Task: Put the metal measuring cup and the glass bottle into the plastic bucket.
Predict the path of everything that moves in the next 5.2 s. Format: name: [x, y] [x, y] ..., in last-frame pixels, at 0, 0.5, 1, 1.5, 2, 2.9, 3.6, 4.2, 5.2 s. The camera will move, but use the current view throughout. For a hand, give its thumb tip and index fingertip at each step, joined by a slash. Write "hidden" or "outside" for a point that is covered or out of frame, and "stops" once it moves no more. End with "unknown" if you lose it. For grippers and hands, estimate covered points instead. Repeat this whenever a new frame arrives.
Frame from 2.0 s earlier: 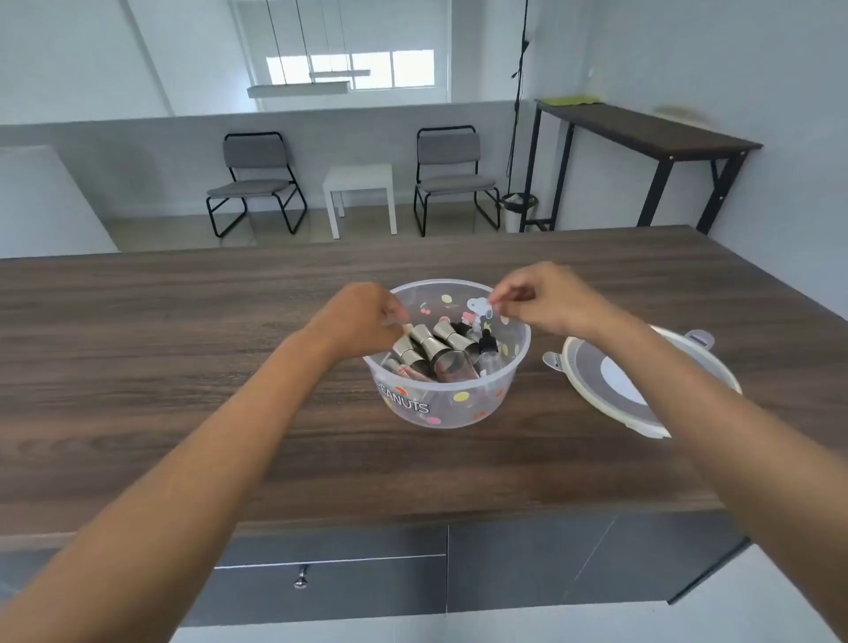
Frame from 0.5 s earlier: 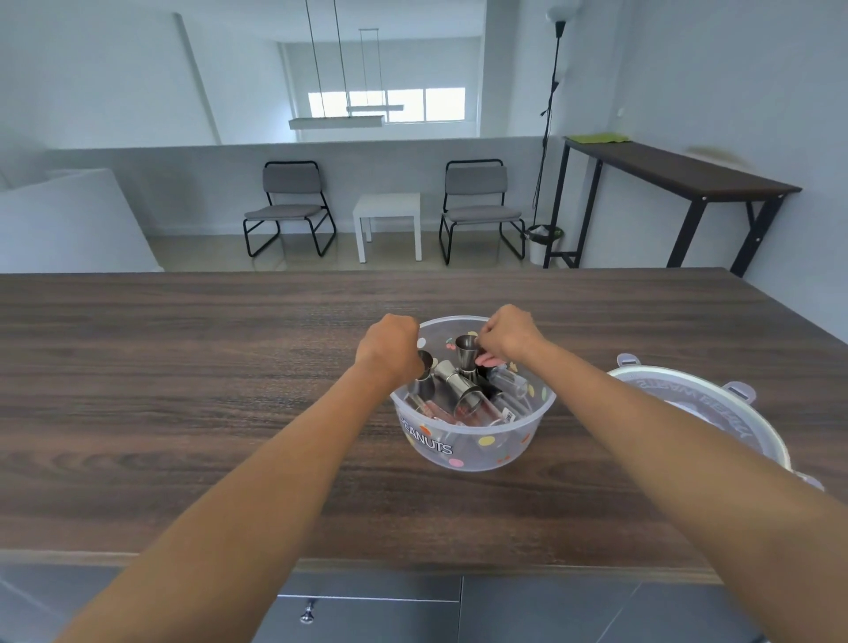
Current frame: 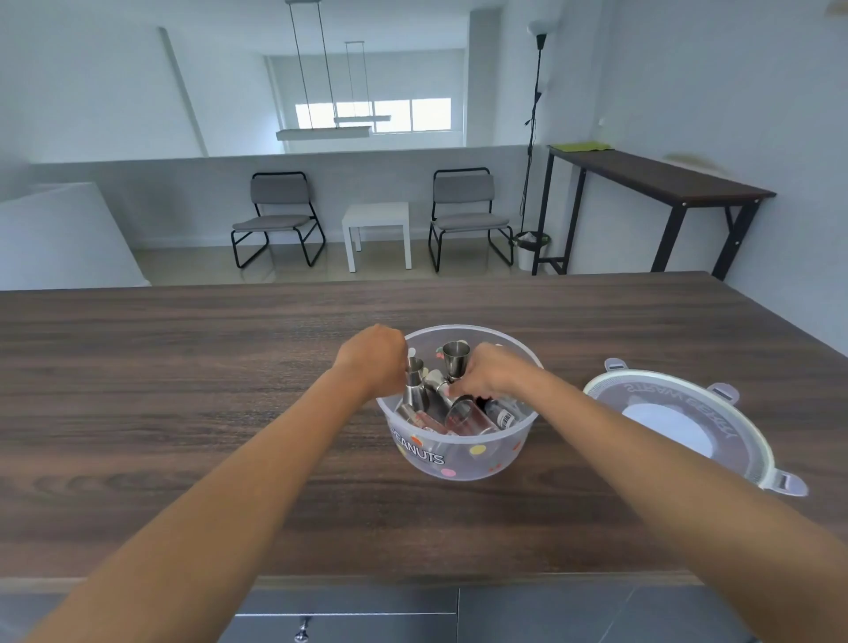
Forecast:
metal measuring cup: [439, 387] [431, 385] [429, 371] [436, 367] stops
metal measuring cup: [415, 384] [411, 385] [409, 383] [414, 378] [399, 365] [442, 336] [425, 362] hidden hidden
glass dropper bottle with black cap: [498, 391] [498, 391] [498, 391] [498, 391] [470, 376] [483, 358] stops
glass dropper bottle with black cap: [497, 412] [497, 412] [497, 412] [497, 412] [497, 412] [497, 412] [497, 412] [485, 396] [504, 372]
left hand: [392, 365]/[393, 370] [394, 362]/[388, 370] [389, 365]/[391, 369] [409, 377]/[403, 358] [402, 357]/[380, 346] [439, 365]/[442, 347] [414, 377]/[411, 350] [410, 379]/[408, 349] [412, 414]/[415, 402]
right hand: [443, 393]/[472, 394] [450, 382]/[456, 356] [429, 363]/[423, 351] [484, 344]/[480, 336] [481, 380]/[480, 375] [485, 360]/[487, 357] [490, 379]/[490, 385] [479, 401]/[493, 392] [508, 361]/[514, 345]

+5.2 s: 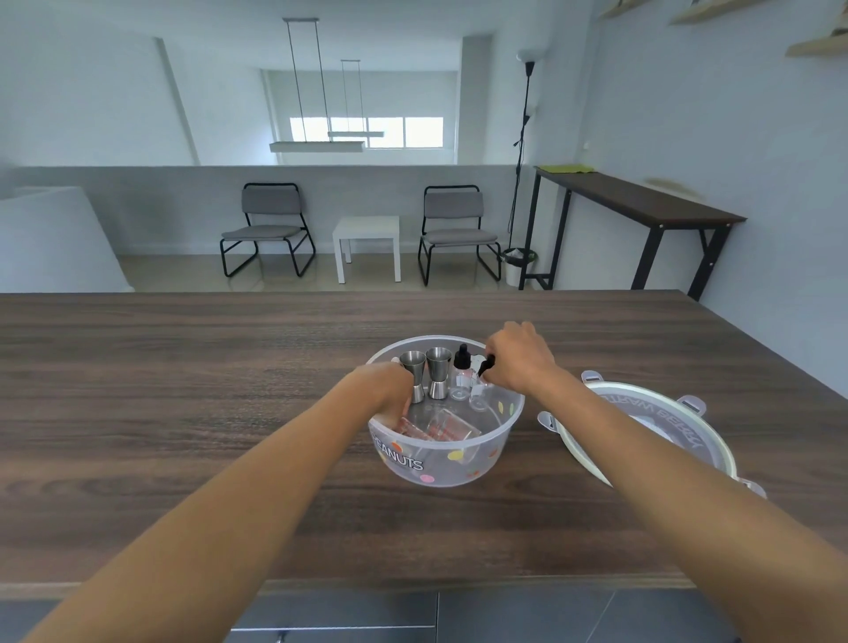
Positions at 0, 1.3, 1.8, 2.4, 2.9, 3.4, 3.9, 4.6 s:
shot glass with red markings: [450, 427] [455, 421] [462, 414] [448, 394] stops
shot glass with red markings: [415, 435] [415, 435] [415, 435] [415, 435] [415, 435] [415, 432] [421, 415] [416, 395]
left hand: [393, 421]/[398, 410] [372, 401]/[382, 369] [377, 393]/[370, 374] [377, 386]/[380, 381] [413, 387]/[395, 389] [431, 433]/[415, 427] [413, 400]/[417, 402] [525, 366]/[518, 361]
right hand: [488, 371]/[494, 356] [463, 417]/[453, 423] [464, 412]/[462, 411] [452, 385]/[448, 388] [453, 351]/[454, 352] [519, 354]/[506, 381] [525, 362]/[507, 385] [593, 383]/[580, 390]

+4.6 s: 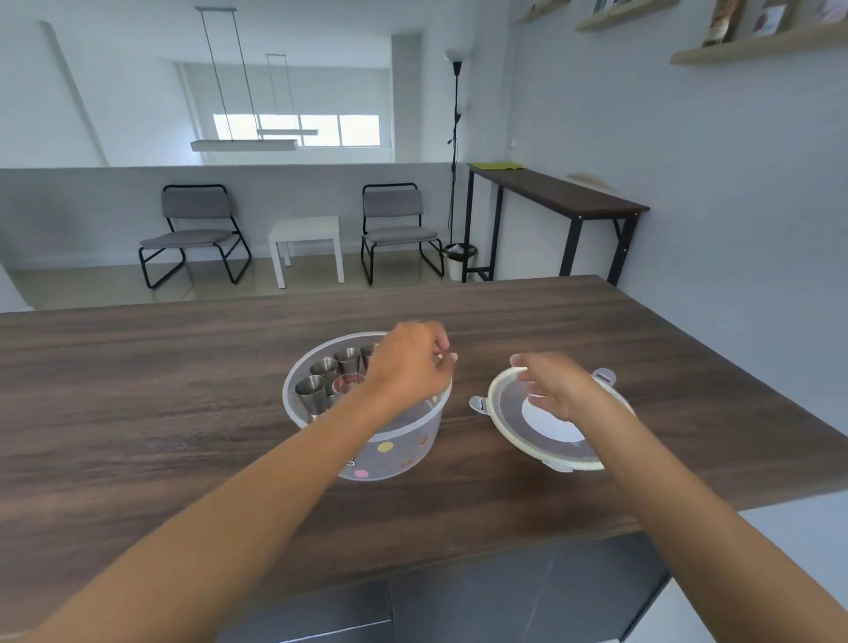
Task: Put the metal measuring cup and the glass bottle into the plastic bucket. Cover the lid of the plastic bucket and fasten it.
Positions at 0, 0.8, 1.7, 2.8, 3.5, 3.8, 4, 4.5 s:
round plastic lid with clips: [555, 418] [584, 411] [520, 321] [368, 378] stops
left hand: [451, 354]/[445, 349] [549, 369]/[518, 393] [429, 316]/[426, 310] [282, 389]/[283, 381] [313, 372]/[298, 374] [312, 374]/[307, 377] [314, 375]/[310, 378] [362, 337]/[341, 320]
right hand: [516, 365]/[506, 372] [645, 413]/[643, 420] [591, 337]/[599, 328] [448, 374]/[449, 370] [433, 349]/[439, 341] [433, 350]/[439, 342] [433, 348]/[438, 341] [439, 405]/[429, 368]

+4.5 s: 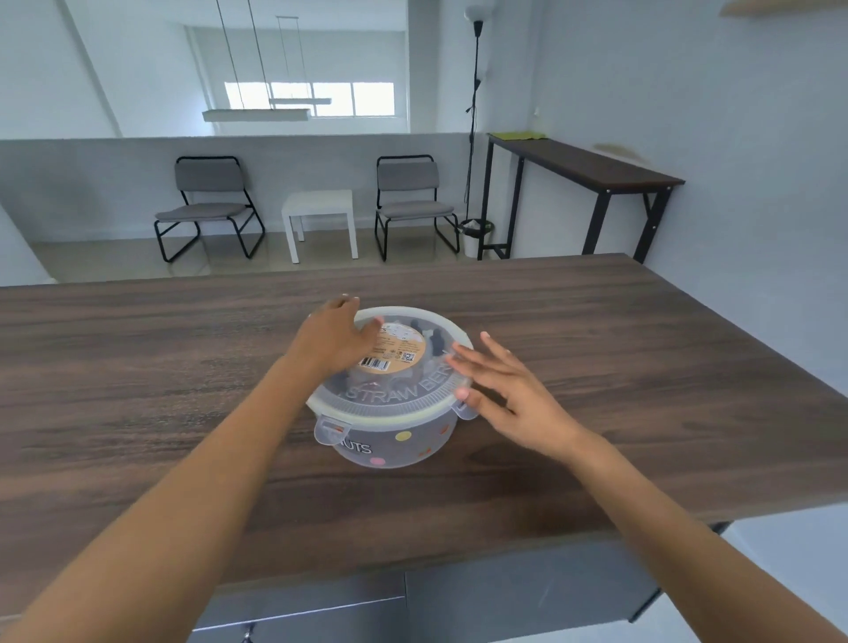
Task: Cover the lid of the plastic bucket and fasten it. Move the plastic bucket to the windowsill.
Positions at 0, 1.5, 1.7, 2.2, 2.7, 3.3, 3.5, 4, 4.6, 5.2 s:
clear polka-dot plastic bucket: [392, 411] [392, 411] [392, 411] [392, 411] [392, 411] [392, 411] [392, 411] [389, 411] [355, 416] outside
round plastic lid with clips: [391, 362] [390, 365] [388, 367] [389, 362] [383, 362] [381, 361] [385, 359] [385, 358] [346, 360] outside
left hand: [377, 318]/[355, 299] [387, 295]/[371, 325] [375, 303]/[367, 327] [362, 355]/[367, 329] [347, 410]/[341, 378] [328, 352]/[325, 333] [312, 303]/[297, 329] [321, 334]/[336, 387] [261, 362]/[274, 401] unknown
right hand: [459, 392]/[448, 352] [412, 396]/[389, 375] [415, 390]/[392, 374] [414, 387]/[391, 372] [412, 388]/[389, 374] [417, 364]/[404, 343] [439, 330]/[455, 322] [444, 356]/[441, 373] [395, 353]/[397, 372] outside

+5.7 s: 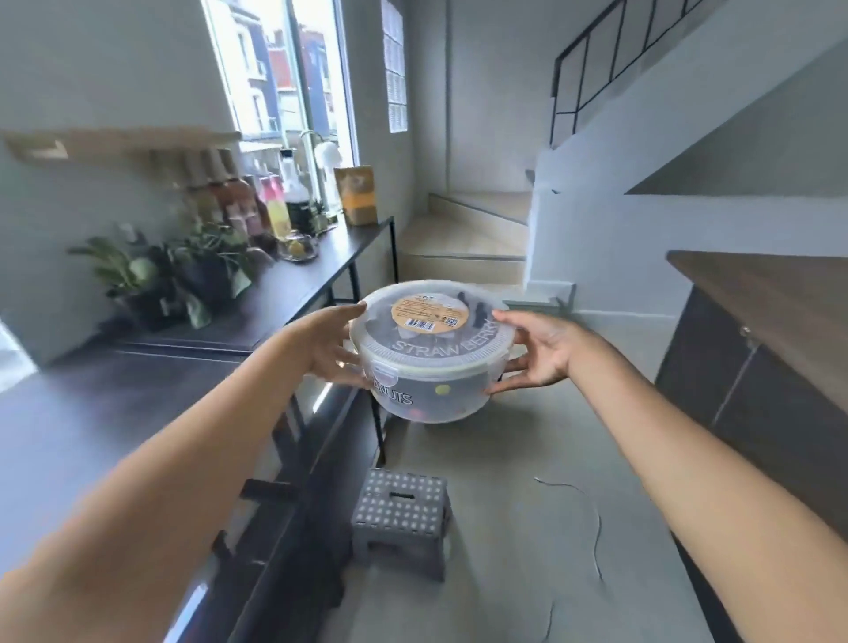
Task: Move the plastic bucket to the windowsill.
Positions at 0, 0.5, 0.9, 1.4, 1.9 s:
clear polka-dot plastic bucket: [432, 367] [151, 405] outside outside outside
round plastic lid with clips: [432, 323] [115, 362] outside outside outside
left hand: [374, 311]/[379, 341] outside/[19, 403] outside outside outside
right hand: [485, 324]/[482, 342] [172, 339]/[183, 365] outside outside outside

